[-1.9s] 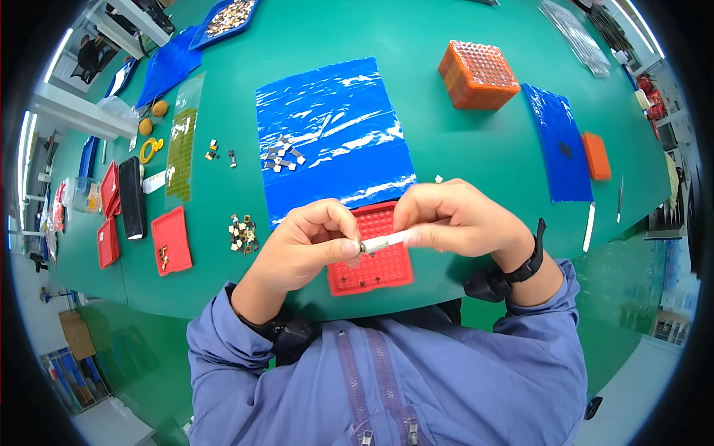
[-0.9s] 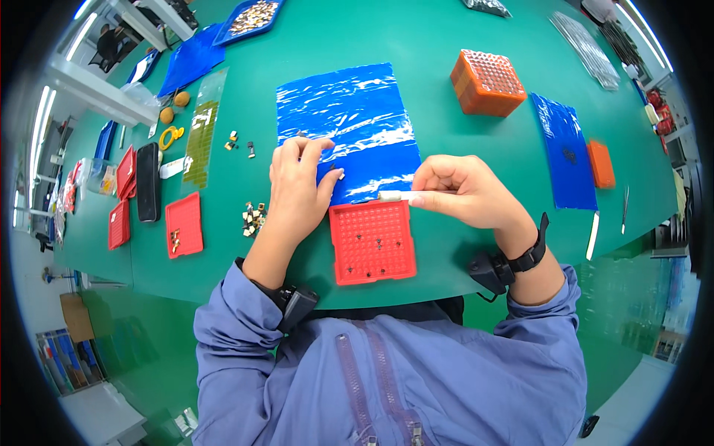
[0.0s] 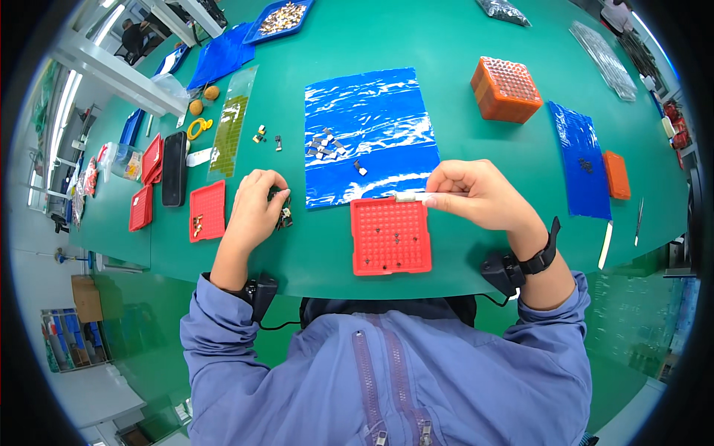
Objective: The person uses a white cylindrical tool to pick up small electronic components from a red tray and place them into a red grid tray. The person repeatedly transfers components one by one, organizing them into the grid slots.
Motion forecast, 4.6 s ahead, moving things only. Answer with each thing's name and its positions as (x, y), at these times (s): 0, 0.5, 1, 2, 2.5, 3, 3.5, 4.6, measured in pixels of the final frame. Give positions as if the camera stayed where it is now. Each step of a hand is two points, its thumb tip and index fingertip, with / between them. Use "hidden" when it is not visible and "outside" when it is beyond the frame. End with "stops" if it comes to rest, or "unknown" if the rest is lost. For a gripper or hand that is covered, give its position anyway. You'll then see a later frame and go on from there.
white cylindrical tool: (417, 197) (413, 204) (402, 223) (405, 228) (407, 230) (418, 216) stops
small camera module with flex cable: hidden (283, 197) (378, 223) (387, 230) (389, 233) (379, 230) (357, 172) (354, 173)
left hand: (285, 193)/(281, 186) (278, 197)/(274, 189) (364, 224)/(374, 220) (372, 227)/(369, 222) (375, 231)/(372, 226) (361, 234)/(364, 227) (348, 172)/(346, 162) (289, 195)/(283, 196)
right hand: (428, 201)/(434, 199) (426, 210)/(431, 203) (418, 222)/(418, 229) (422, 228)/(428, 229) (423, 236)/(428, 229) (425, 229)/(430, 212) stops

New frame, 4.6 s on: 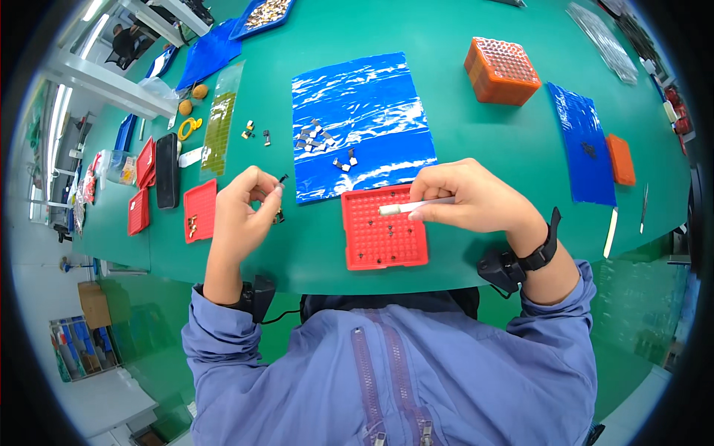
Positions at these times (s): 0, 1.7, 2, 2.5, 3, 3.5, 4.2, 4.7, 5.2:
white cylindrical tool: (411, 206) (394, 228) (394, 228) (401, 228) (401, 230) (420, 203) stops
small camera module with flex cable: (281, 181) (373, 234) (371, 233) (370, 234) (373, 235) (373, 241) (342, 192) (338, 170) (338, 170)
left hand: (278, 191)/(272, 192) (363, 230)/(359, 223) (361, 229)/(357, 222) (362, 229)/(357, 226) (364, 231)/(359, 224) (365, 251)/(365, 246) (333, 199)/(330, 195) (320, 162)/(314, 148) (248, 196)/(243, 194)
right hand: (416, 216)/(425, 205) (411, 233)/(419, 229) (411, 227)/(416, 232) (411, 230)/(425, 231) (412, 236)/(420, 228) (424, 215)/(432, 199) stops

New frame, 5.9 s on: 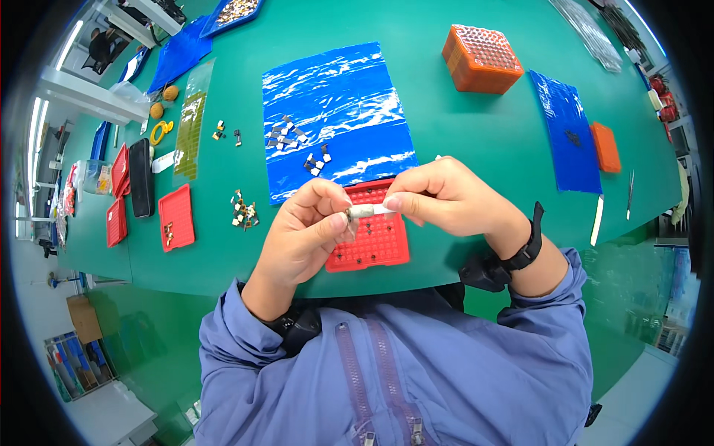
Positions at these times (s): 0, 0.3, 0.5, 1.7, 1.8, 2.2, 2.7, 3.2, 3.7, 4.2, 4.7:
white cylindrical tool: (371, 210) (377, 207) (383, 211) (376, 218) (378, 218) (380, 218) (393, 212) (393, 203) (393, 206) stops
small camera module with flex cable: (347, 216) (344, 217) (349, 220) (350, 223) (350, 224) (349, 223) (352, 230) (303, 173) (308, 169) stops
left hand: (337, 212)/(341, 205) (335, 212)/(332, 207) (338, 215)/(334, 209) (338, 216)/(341, 215) (338, 216)/(341, 215) (339, 216)/(341, 215) (341, 224)/(341, 222) (299, 176)/(294, 172) (284, 163)/(277, 145) (239, 209)/(233, 201) (240, 203)/(232, 200)
right hand: (386, 206)/(403, 218) (391, 217)/(397, 212) (391, 221)/(397, 215) (393, 215)/(400, 215) (394, 217)/(403, 217) (395, 217)/(399, 215) (399, 225)/(408, 207) (397, 216)/(405, 199) (397, 216)/(407, 201) (400, 217)/(406, 200) (397, 222)/(406, 207)

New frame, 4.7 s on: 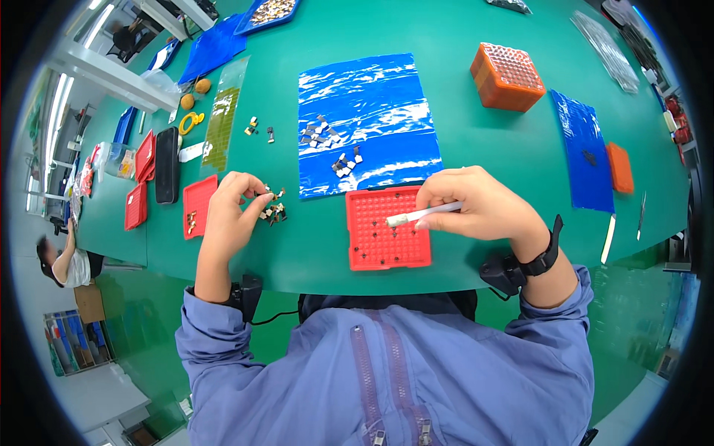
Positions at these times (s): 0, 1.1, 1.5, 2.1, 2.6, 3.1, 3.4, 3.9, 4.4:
white cylindrical tool: (419, 214) (403, 216) (407, 219) (408, 221) (407, 224) (429, 198) (428, 184) (427, 171) (429, 170)
small camera module with flex cable: (272, 195) (375, 221) (376, 224) (376, 226) (377, 229) (386, 241) (396, 250) (358, 151) (360, 152)
left hand: (268, 197)/(261, 194) (366, 217)/(360, 212) (369, 221)/(365, 214) (367, 223)/(364, 218) (370, 226)/(365, 219) (379, 246)/(373, 235) (388, 259)/(385, 249) (350, 160)/(347, 153) (342, 147)/(341, 130)
right hand: (422, 227)/(431, 213) (419, 209)/(427, 217) (419, 224)/(422, 222) (421, 228)/(421, 221) (420, 230)/(425, 225) (433, 211)/(439, 197) (431, 196)/(438, 186) (430, 182)/(436, 174) (432, 181)/(437, 175)

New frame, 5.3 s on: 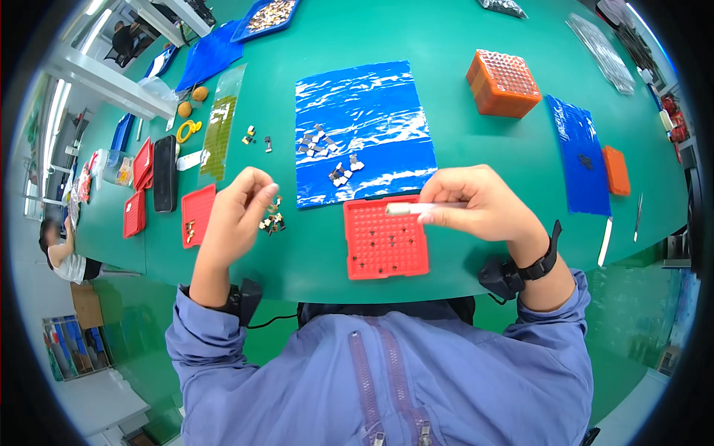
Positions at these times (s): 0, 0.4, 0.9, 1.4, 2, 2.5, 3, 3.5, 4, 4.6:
white cylindrical tool: (418, 209) (401, 215) (403, 215) (404, 217) (410, 216) (412, 215) (418, 205) (427, 167) (605, 132) (569, 220)
small camera module with flex cable: (276, 188) (371, 211) (375, 216) (380, 218) (380, 218) (380, 217) (372, 212) (360, 165) hidden hidden
left hand: (273, 188)/(272, 192) (367, 189)/(366, 186) (366, 209)/(368, 203) (370, 209)/(371, 210) (372, 208)/(370, 208) (375, 209)/(373, 211) (365, 197)/(362, 199) (356, 168)/(353, 159) (323, 171)/(323, 155) (256, 221)/(254, 219)
right hand: (423, 219)/(429, 211) (419, 223)/(416, 223) (420, 210)/(423, 217) (420, 223)/(426, 222) (426, 217)/(425, 213) (425, 218)/(426, 214) (430, 211)/(440, 206) (434, 177)/(437, 177) (627, 129)/(602, 111) (551, 219)/(557, 206)

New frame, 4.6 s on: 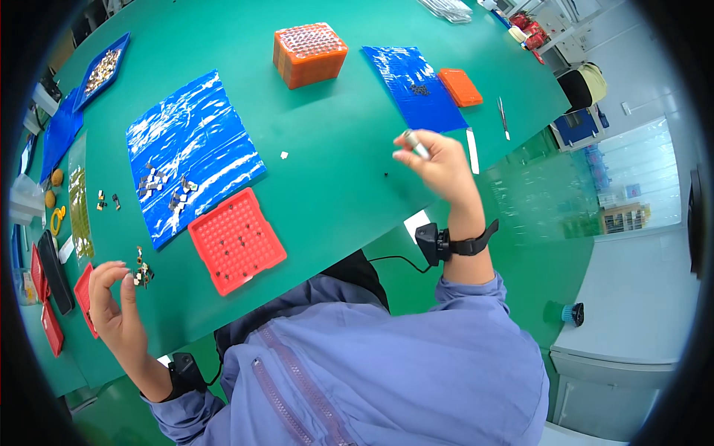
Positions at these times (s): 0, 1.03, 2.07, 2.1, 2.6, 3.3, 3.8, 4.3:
white cylindrical tool: (416, 145) (303, 129) (223, 218) (222, 216) (185, 235) (201, 231) (203, 233) (206, 244)
small camera module with flex cable: hidden hidden hidden hidden (152, 280) (182, 245) (184, 251) (189, 260)
left hand: (127, 278)/(125, 276) (154, 300)/(151, 301) (134, 267)/(132, 266) (131, 267)/(130, 267) (149, 271)/(154, 265) (175, 242)/(173, 235) (176, 239)/(172, 241) (182, 249)/(179, 250)
right hand: (396, 153)/(398, 138) (293, 150)/(296, 140) (247, 223)/(228, 210) (246, 222)/(229, 210) (203, 236)/(224, 245) (222, 225)/(237, 235) (223, 231)/(227, 230) (225, 226)/(234, 236)

